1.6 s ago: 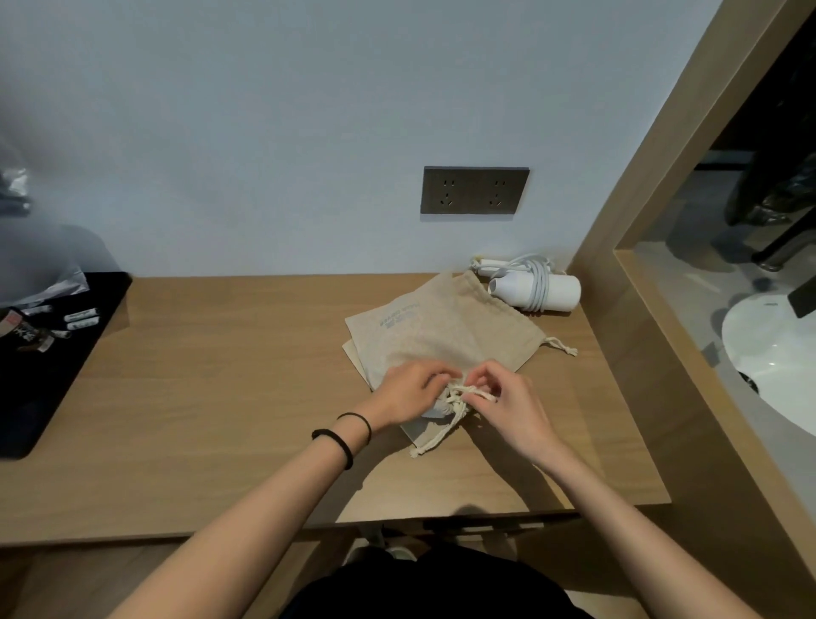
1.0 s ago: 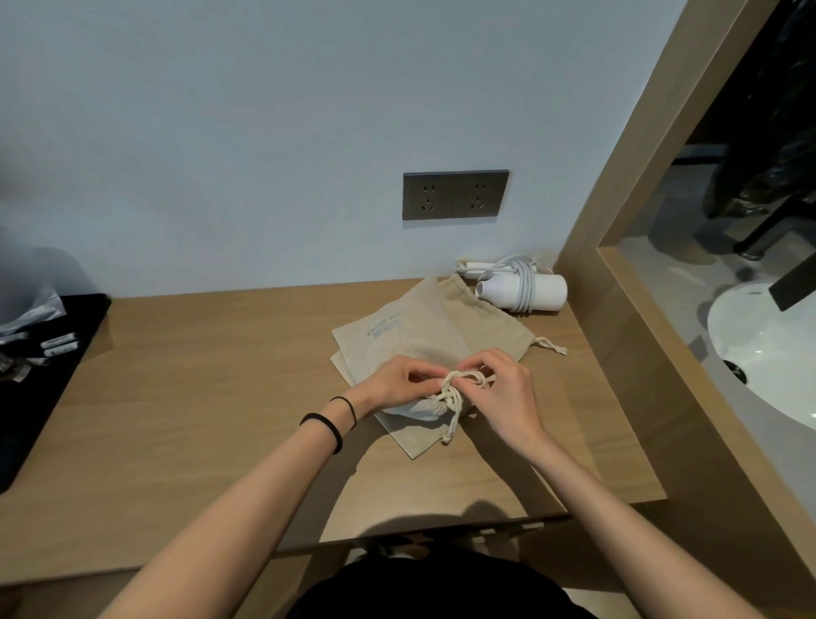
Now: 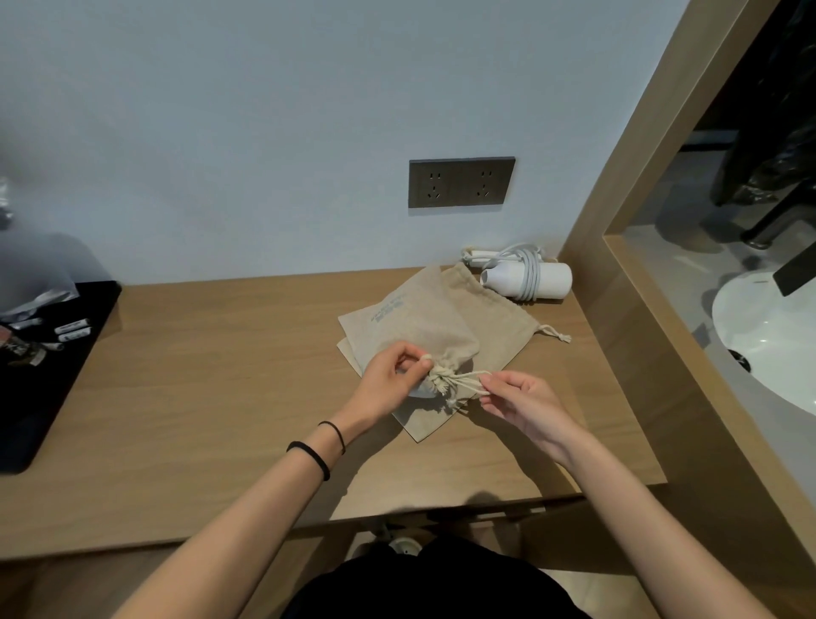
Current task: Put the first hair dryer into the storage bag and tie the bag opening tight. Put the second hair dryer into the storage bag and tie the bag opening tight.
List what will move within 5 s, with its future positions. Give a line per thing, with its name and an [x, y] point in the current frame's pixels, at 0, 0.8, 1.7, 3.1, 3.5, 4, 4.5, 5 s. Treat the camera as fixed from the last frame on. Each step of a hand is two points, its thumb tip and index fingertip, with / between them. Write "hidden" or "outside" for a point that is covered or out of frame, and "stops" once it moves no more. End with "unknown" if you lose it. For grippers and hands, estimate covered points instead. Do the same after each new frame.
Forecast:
beige drawstring bag: [411, 334] [420, 343] [409, 359] [303, 324] [311, 325] [312, 323] [299, 322] [283, 316]
beige drawstring bag: [485, 334] [485, 334] [485, 334] [485, 334] [485, 334] [485, 334] [433, 322] [417, 343]
left hand: [430, 362]/[428, 362] [427, 386]/[422, 392] [373, 347]/[378, 363] [269, 291]/[270, 282] [304, 329]/[287, 291] [304, 345]/[289, 295] [363, 333]/[365, 301] [340, 323]/[340, 295]
right hand: [479, 380]/[471, 381] [496, 400]/[496, 396] [413, 327]/[435, 297] [315, 294]/[305, 264] [317, 315]/[303, 280] [342, 314]/[320, 278] [431, 362]/[418, 334] [414, 377]/[412, 344]

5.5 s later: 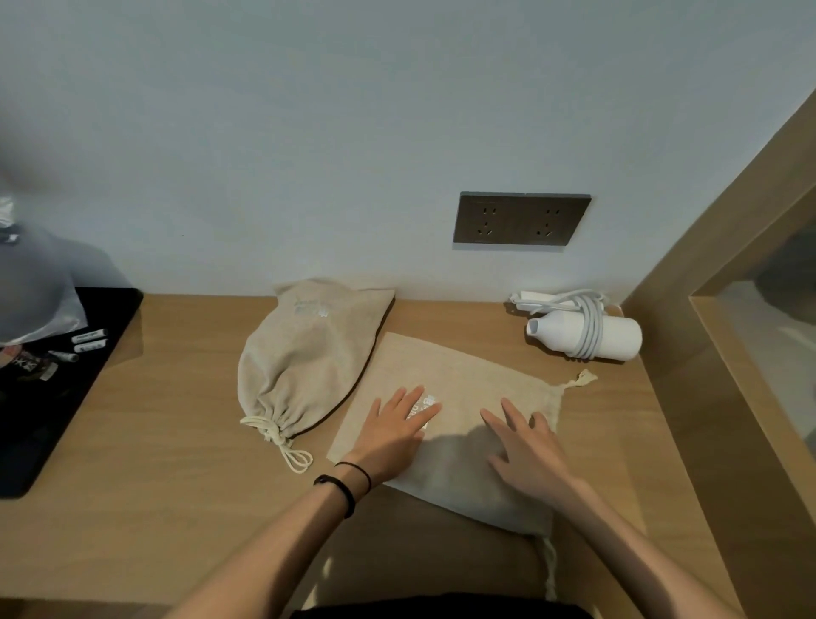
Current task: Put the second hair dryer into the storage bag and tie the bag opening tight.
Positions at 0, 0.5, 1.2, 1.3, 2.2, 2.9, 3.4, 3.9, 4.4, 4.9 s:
beige drawstring bag: [453, 431] [429, 425] [450, 405] [450, 405] [450, 405] [420, 437] [409, 462] [394, 484] [376, 490] [385, 481]
white hair dryer with wrapped cord: [583, 329] [583, 329] [578, 323] [577, 323] [571, 374] [577, 450] [552, 496] [519, 479] [476, 483] [461, 491]
left hand: [417, 428]/[436, 400] [387, 418]/[399, 391] [502, 318]/[507, 288] [509, 314]/[514, 286] [503, 404]/[496, 375] [496, 471]/[480, 468] [482, 450]/[469, 464] [454, 503]/[449, 503] [462, 461]/[449, 471] [442, 477]/[434, 480]
right hand: [490, 447]/[483, 403] [457, 432]/[444, 390] [560, 355]/[560, 289] [563, 361]/[556, 292] [554, 411]/[590, 348] [570, 515]/[600, 429] [581, 567]/[561, 463] [534, 553]/[524, 437] [486, 556]/[467, 463] [454, 542]/[463, 456]

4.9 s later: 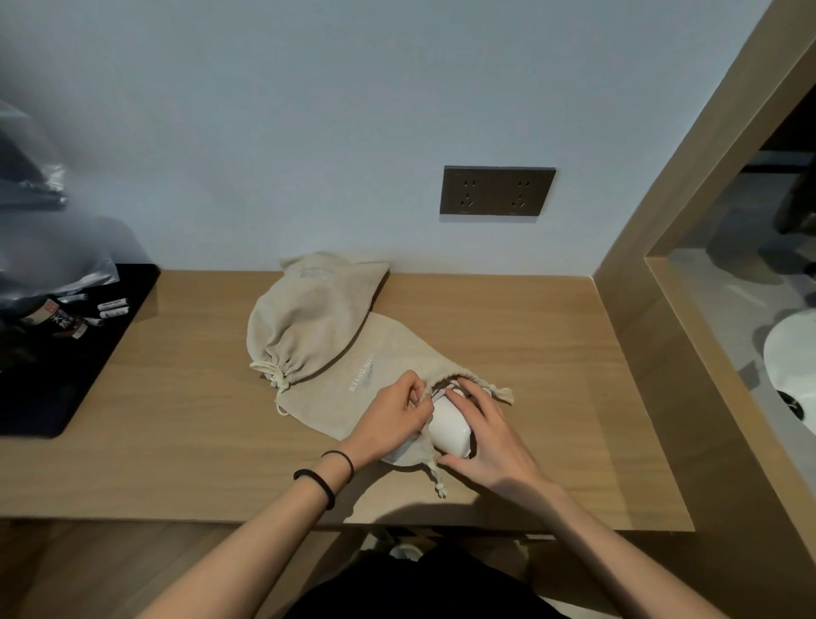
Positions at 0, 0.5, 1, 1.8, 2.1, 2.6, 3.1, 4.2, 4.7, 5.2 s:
beige drawstring bag: [379, 383] [383, 383] [380, 381] [403, 371] [484, 350] [494, 351] [512, 268] [497, 302] [498, 365] [493, 347]
white hair dryer with wrapped cord: [446, 419] [451, 417] [436, 417] [453, 429] [484, 415] [479, 407] hidden hidden hidden hidden
left hand: [429, 400]/[421, 401] [429, 400]/[438, 370] [424, 416]/[434, 385] [433, 433]/[417, 423] [454, 406]/[453, 378] [423, 379]/[426, 390] [424, 172]/[432, 189] [434, 270]/[448, 283] [468, 416]/[437, 431] [450, 409]/[439, 396]
right hand: [439, 455]/[447, 387] [437, 458]/[474, 388] [422, 438]/[455, 393] [490, 407]/[488, 409] [529, 423]/[538, 423] [533, 421]/[539, 414] [631, 203]/[613, 201] [603, 284]/[591, 306] [547, 404]/[539, 393] [489, 395]/[479, 345]

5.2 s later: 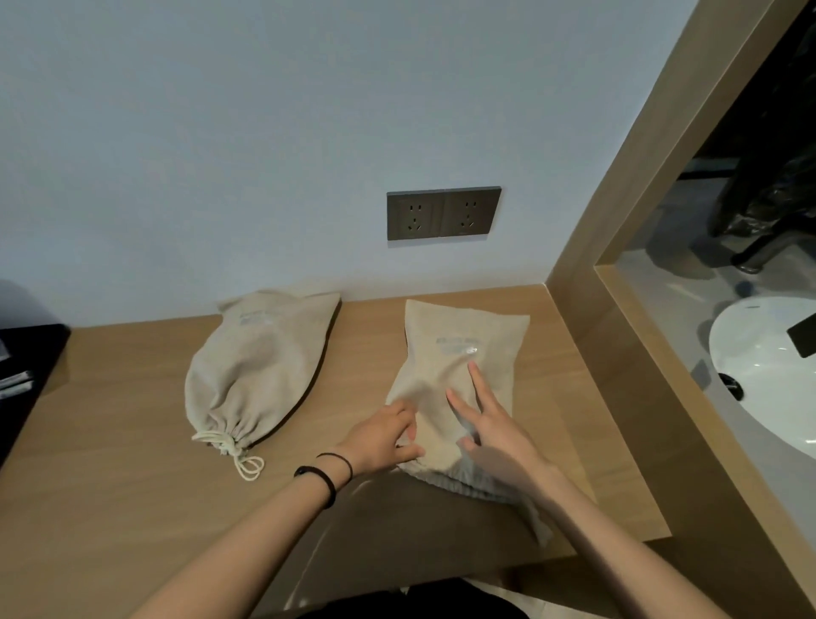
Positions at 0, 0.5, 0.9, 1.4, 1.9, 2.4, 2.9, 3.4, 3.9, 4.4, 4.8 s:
beige drawstring bag: [462, 389] [459, 361] [463, 365] [461, 353] [460, 357] [465, 367] [470, 365] stops
left hand: [423, 451]/[410, 436] [398, 423]/[396, 393] [368, 418]/[366, 425] [354, 404]/[342, 424] [366, 404]/[361, 396] [489, 458]/[502, 425] [536, 468]/[532, 459] [497, 447]/[496, 425] [436, 443]/[423, 428] [397, 413]/[395, 435] [388, 426]/[374, 425]
right hand: [461, 432]/[445, 379] [456, 383]/[440, 366] [385, 429]/[370, 412] [401, 406]/[398, 408] [450, 417]/[444, 408] [514, 466]/[521, 473] [553, 467]/[540, 465] [595, 484]/[587, 486] [494, 453]/[490, 442] [533, 442]/[522, 458] [528, 448]/[523, 437]

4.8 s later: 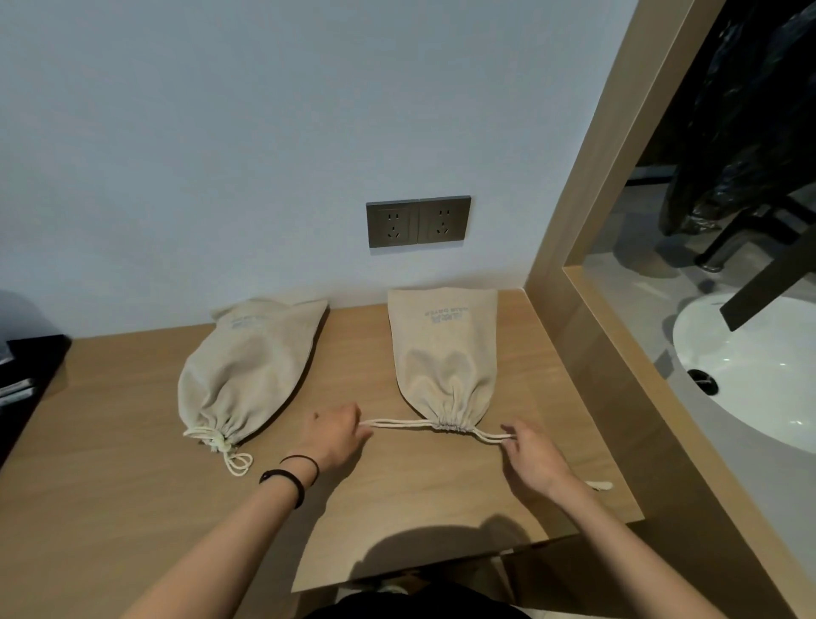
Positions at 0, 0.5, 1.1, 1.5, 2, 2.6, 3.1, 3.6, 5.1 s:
beige drawstring bag: [445, 356] [445, 356] [445, 355] [445, 354] [445, 354] [446, 346] [448, 340] [450, 341] [448, 333]
left hand: [370, 421]/[358, 421] [429, 419]/[422, 431] [420, 414]/[413, 431] [413, 450]/[427, 446] [418, 405]/[424, 399] [421, 385]/[433, 387] [468, 376]/[467, 390] [459, 390]/[455, 382] [487, 372]/[490, 371]
right hand: [504, 438]/[501, 429] [483, 431]/[473, 434] [489, 415]/[489, 436] [486, 430]/[481, 436] [487, 407]/[477, 403] [445, 419]/[443, 420] [449, 420]/[444, 433] [483, 404]/[465, 424] [492, 371]/[499, 364]

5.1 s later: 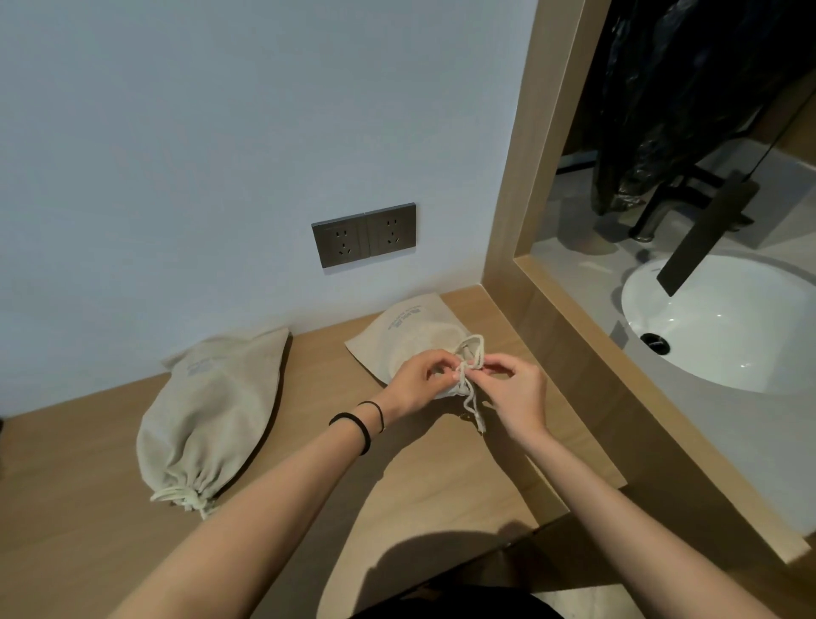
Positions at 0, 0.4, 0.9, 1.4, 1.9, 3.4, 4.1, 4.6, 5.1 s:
left hand: [458, 372]/[462, 371] [452, 367]/[451, 372] [414, 364]/[416, 370] [428, 349]/[443, 354] [430, 369]/[429, 380] [418, 351]/[423, 372] [457, 354]/[451, 366] [450, 354]/[452, 354] [433, 364]/[435, 370]
right hand: [464, 371]/[469, 364] [451, 379]/[454, 363] [502, 366]/[490, 375] [481, 336]/[465, 336] [448, 370]/[439, 383] [456, 380]/[461, 371] [467, 364]/[467, 354] [455, 360]/[457, 348] [464, 367]/[464, 371]

